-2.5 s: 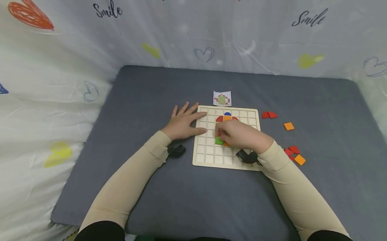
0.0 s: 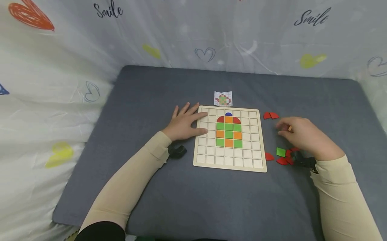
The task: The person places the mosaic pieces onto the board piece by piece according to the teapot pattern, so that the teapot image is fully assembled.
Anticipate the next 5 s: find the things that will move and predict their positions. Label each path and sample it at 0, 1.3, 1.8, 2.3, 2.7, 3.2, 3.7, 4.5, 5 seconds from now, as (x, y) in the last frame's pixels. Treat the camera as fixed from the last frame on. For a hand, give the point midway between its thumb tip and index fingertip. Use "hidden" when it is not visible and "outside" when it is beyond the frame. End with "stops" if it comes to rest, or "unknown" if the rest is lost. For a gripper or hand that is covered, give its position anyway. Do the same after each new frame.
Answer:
orange square tile: (290, 128) (278, 131) (269, 133) (256, 137) (244, 146) (238, 152) stops
right hand: (276, 131) (279, 133) (269, 135) (258, 140) (247, 148) (239, 153) (238, 153) (253, 150) (277, 148)

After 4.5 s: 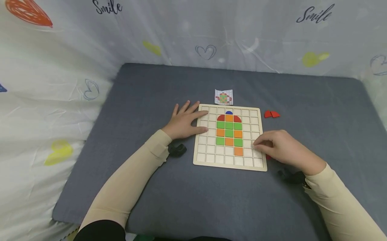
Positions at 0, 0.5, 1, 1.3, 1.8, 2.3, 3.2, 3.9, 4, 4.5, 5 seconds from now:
green square tile: (282, 151) (282, 151) (282, 151) (282, 151) (282, 151) (281, 151) (275, 148) (255, 146) (250, 146) (231, 150) (229, 149)
right hand: (254, 149) (277, 147) (298, 157) (301, 161) (294, 156) (282, 152) (274, 149) (254, 147) (250, 146) (233, 150) (232, 148)

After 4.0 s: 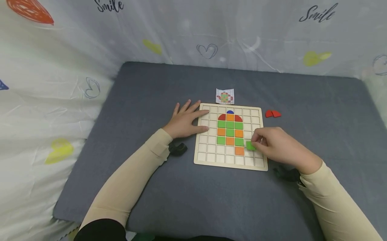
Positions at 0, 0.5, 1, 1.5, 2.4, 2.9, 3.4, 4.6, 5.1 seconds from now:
green square tile: (251, 145) (232, 150) stops
right hand: (251, 146) (234, 150) (233, 148) (232, 149) (229, 150) (234, 148) (259, 150) (302, 160) (298, 162)

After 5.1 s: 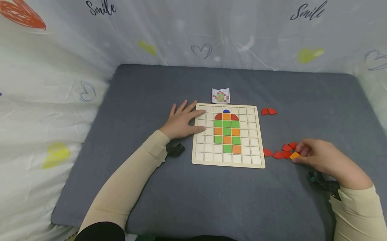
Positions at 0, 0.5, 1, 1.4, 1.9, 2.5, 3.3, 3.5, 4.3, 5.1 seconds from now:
orange square tile: (294, 155) (287, 152) (266, 143) (247, 140) (224, 140) (218, 148) stops
right hand: (294, 158) (286, 154) (266, 145) (247, 140) (223, 142) (216, 148) (218, 144) (229, 134) (264, 110) (263, 116)

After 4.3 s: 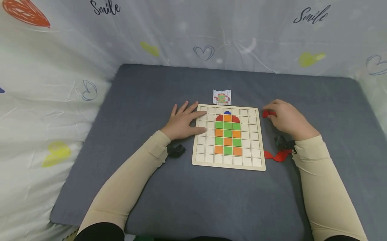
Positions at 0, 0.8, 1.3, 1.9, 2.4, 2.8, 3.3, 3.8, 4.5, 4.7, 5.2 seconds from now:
red quarter-circle tile: (265, 114) (266, 117) (256, 123) (245, 127) stops
red quarter-circle tile: (272, 113) (272, 113) (272, 113) (272, 113) (272, 113) (272, 113) (274, 115) (275, 116) (268, 123) (264, 125) (257, 128)
right hand: (265, 112) (265, 118) (256, 122) (244, 127) (243, 127) (245, 126) (268, 116) (273, 117) (266, 124) (262, 126) (256, 129)

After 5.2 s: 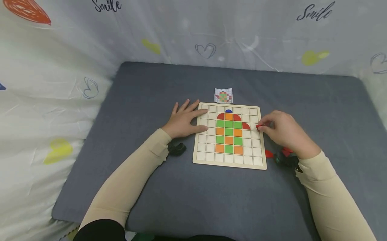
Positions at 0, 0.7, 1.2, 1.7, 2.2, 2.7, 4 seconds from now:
red quarter-circle tile: (259, 127) (255, 134) stops
red quarter-circle tile: (270, 154) (270, 154) (270, 154) (270, 154) (269, 154) (269, 153) (256, 142)
right hand: (258, 128) (254, 134) (253, 135) (262, 146) (267, 155) (267, 154) (255, 149)

